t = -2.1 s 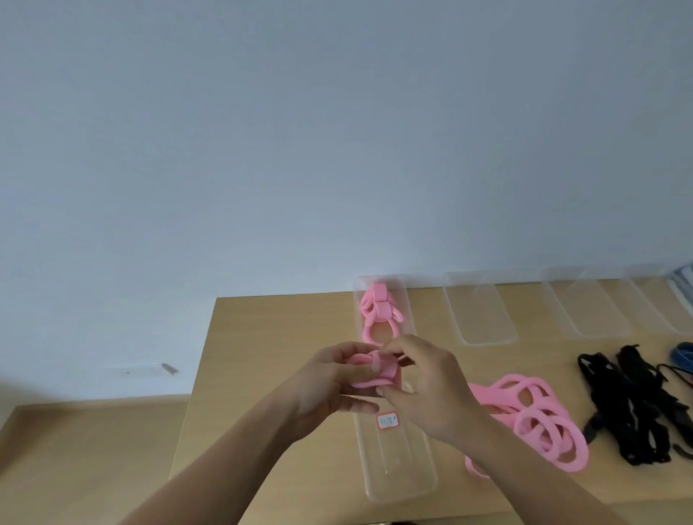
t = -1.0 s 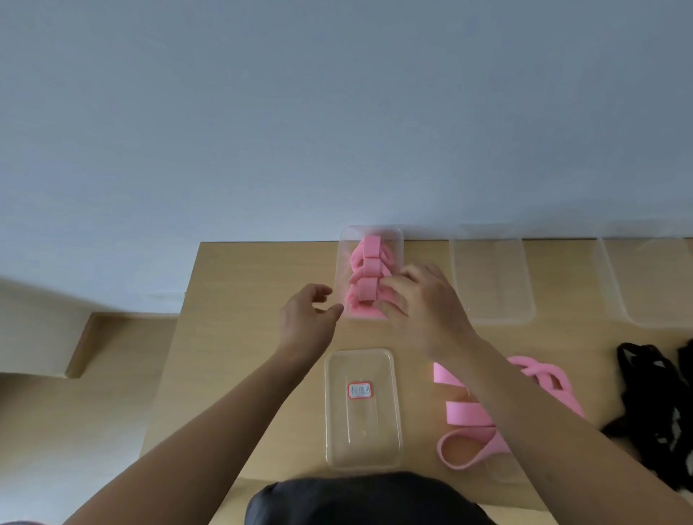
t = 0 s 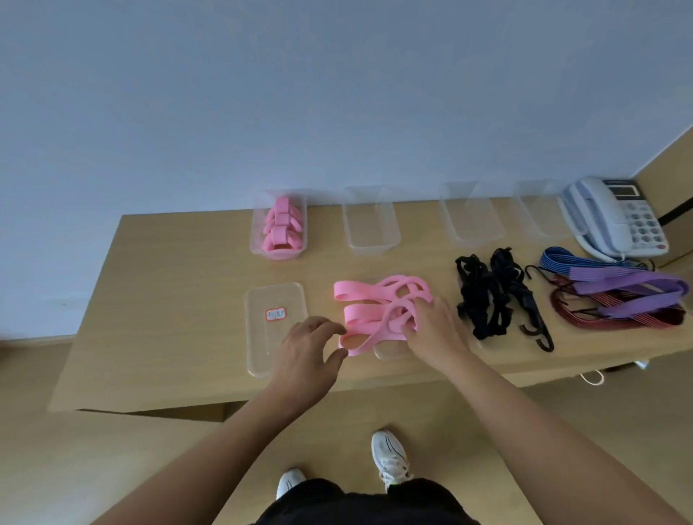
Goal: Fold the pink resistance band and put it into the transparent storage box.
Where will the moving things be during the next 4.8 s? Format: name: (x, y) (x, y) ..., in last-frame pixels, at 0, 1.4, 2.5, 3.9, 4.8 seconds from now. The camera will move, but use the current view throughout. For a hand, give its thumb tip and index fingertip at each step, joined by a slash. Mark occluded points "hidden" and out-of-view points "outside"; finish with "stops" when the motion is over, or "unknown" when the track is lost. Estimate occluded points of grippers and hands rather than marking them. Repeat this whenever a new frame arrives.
pink resistance band: (379, 333) (497, 150) (411, 227) (428, 247) (451, 280)
left hand: (342, 348)/(343, 329) (510, 94)/(525, 99) (406, 187)/(438, 171) (449, 189)/(465, 212) (488, 205)/(487, 227)
right hand: (407, 320)/(411, 301) (513, 103)/(533, 63) (431, 167)/(431, 139) (471, 192)/(464, 180) (477, 212)/(485, 200)

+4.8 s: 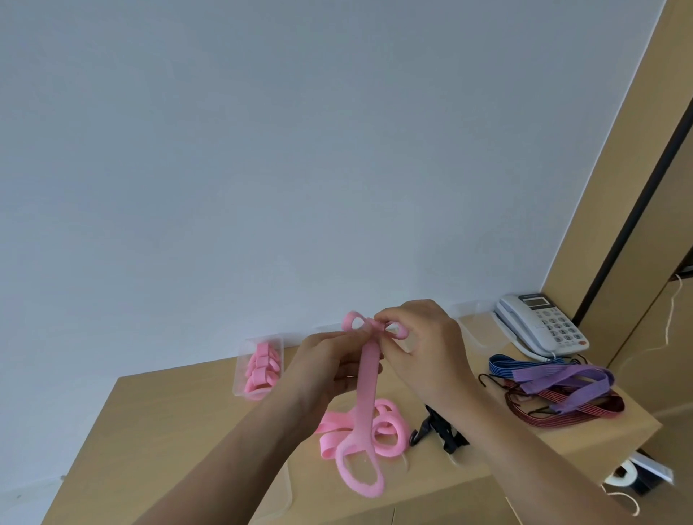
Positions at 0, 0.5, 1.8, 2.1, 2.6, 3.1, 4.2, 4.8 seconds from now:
pink resistance band: (368, 379) (361, 375) (364, 367) (373, 361) (387, 350) (405, 344) (399, 326) (349, 325)
left hand: (373, 327)/(384, 340) (360, 345)/(375, 340) (368, 322)/(381, 332) (378, 342)/(391, 336) (392, 312)/(401, 329) (414, 323)/(418, 323) (396, 323)/(399, 325) (355, 325)/(354, 317)
right hand: (379, 332)/(378, 324) (372, 336)/(367, 318) (388, 342)/(376, 326) (385, 339)/(379, 328) (397, 334)/(398, 322) (419, 324)/(405, 312) (403, 308)/(400, 300) (357, 326)/(356, 320)

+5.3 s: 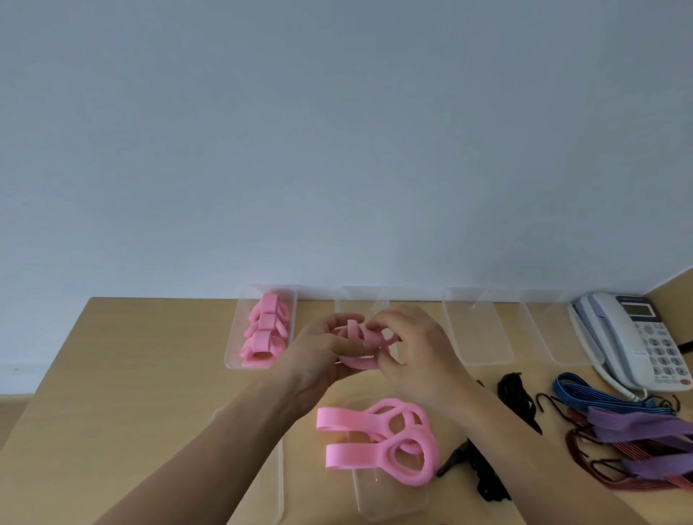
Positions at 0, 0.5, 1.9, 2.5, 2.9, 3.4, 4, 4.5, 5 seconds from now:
pink resistance band: (363, 342) (356, 336) (368, 317) stops
pink resistance band: (381, 456) (381, 456) (385, 459) (436, 433) outside hidden hidden hidden hidden
left hand: (371, 354)/(365, 322) (353, 335)/(353, 315) (364, 425)/(367, 405) (432, 443)/(417, 446) outside/(483, 498) unknown
right hand: (379, 346)/(367, 330) (352, 347)/(350, 329) (412, 435)/(418, 418) (468, 385)/(470, 390) (539, 473)/(526, 452) unknown

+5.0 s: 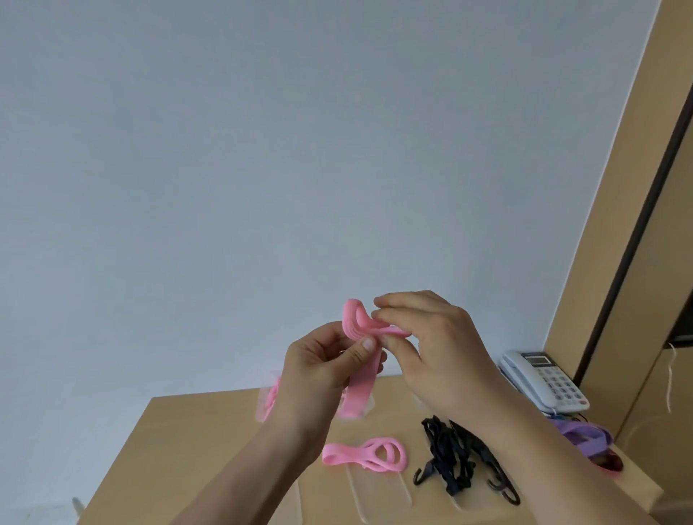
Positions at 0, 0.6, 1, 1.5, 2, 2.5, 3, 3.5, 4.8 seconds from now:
pink resistance band: (364, 363) (407, 374) (431, 379) (436, 381) (445, 385) (446, 373) (432, 367) (420, 381) (424, 401)
left hand: (368, 340)/(377, 334) (417, 334)/(418, 335) (425, 336)/(435, 328) (439, 345)/(426, 321) (452, 364)/(456, 369) (445, 350)/(460, 347) (438, 330)/(445, 336) (424, 350)/(432, 351) (420, 366)/(429, 363)
right hand: (384, 333)/(373, 315) (415, 319)/(422, 322) (440, 333)/(434, 332) (440, 334)/(428, 323) (455, 321)/(447, 303) (455, 328)/(449, 315) (446, 332)/(434, 322) (436, 343)/(434, 321) (431, 366)/(422, 352)

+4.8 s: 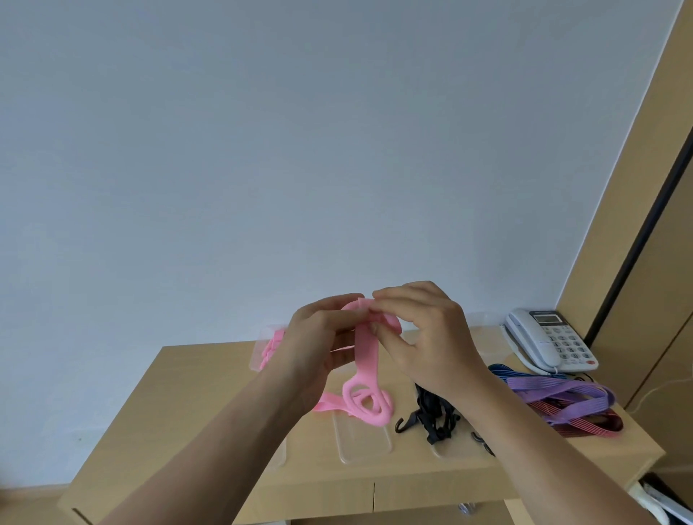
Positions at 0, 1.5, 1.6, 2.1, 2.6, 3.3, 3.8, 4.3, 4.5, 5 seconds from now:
pink resistance band: (366, 352) (382, 349) (379, 352) (372, 355) (374, 355) (374, 368) (357, 363) (314, 370) (311, 367) (328, 346)
left hand: (366, 317)/(379, 313) (382, 313)/(397, 319) (382, 311)/(395, 323) (377, 333)/(389, 334) (370, 313)/(389, 337) (379, 336)/(398, 347) (351, 359)/(376, 347) (304, 354)/(328, 363) (299, 353)/(323, 356) (328, 339)/(340, 330)
right hand: (378, 317)/(365, 301) (395, 318)/(388, 305) (397, 324)/(388, 313) (384, 323)/(374, 325) (386, 327)/(378, 316) (376, 346)/(371, 348) (360, 349)/(351, 335) (318, 343)/(314, 342) (312, 345)/(307, 343) (332, 342)/(327, 327)

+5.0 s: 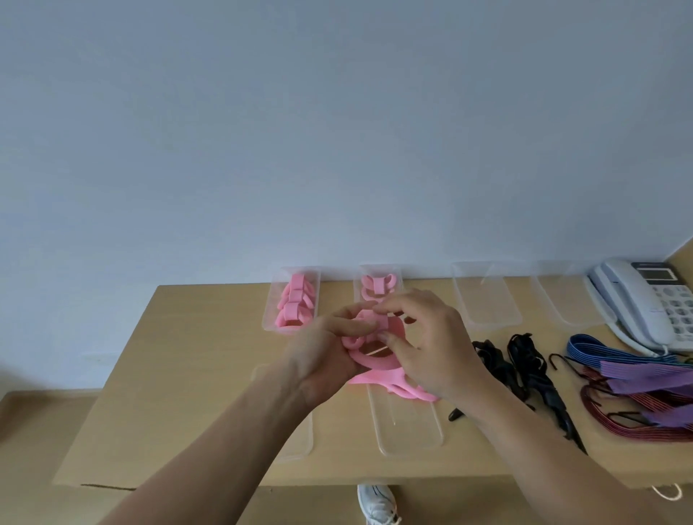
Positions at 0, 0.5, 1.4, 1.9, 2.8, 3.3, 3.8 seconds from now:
pink resistance band: (374, 333) (386, 328) (370, 301) (376, 303) stops
pink resistance band: (392, 382) (392, 382) (392, 382) (392, 382) (371, 327) (388, 323) (503, 300)
left hand: (377, 332)/(393, 313) (394, 324)/(393, 308) (354, 306)/(352, 297) (355, 320)/(353, 302) (407, 315)/(394, 324) (454, 310)/(442, 274) (593, 195)/(576, 210)
right hand: (382, 333)/(376, 312) (395, 336)/(394, 312) (385, 306)/(383, 288) (408, 319)/(414, 314) (436, 257)/(427, 255) (618, 136)/(605, 68) (641, 183)/(573, 165)

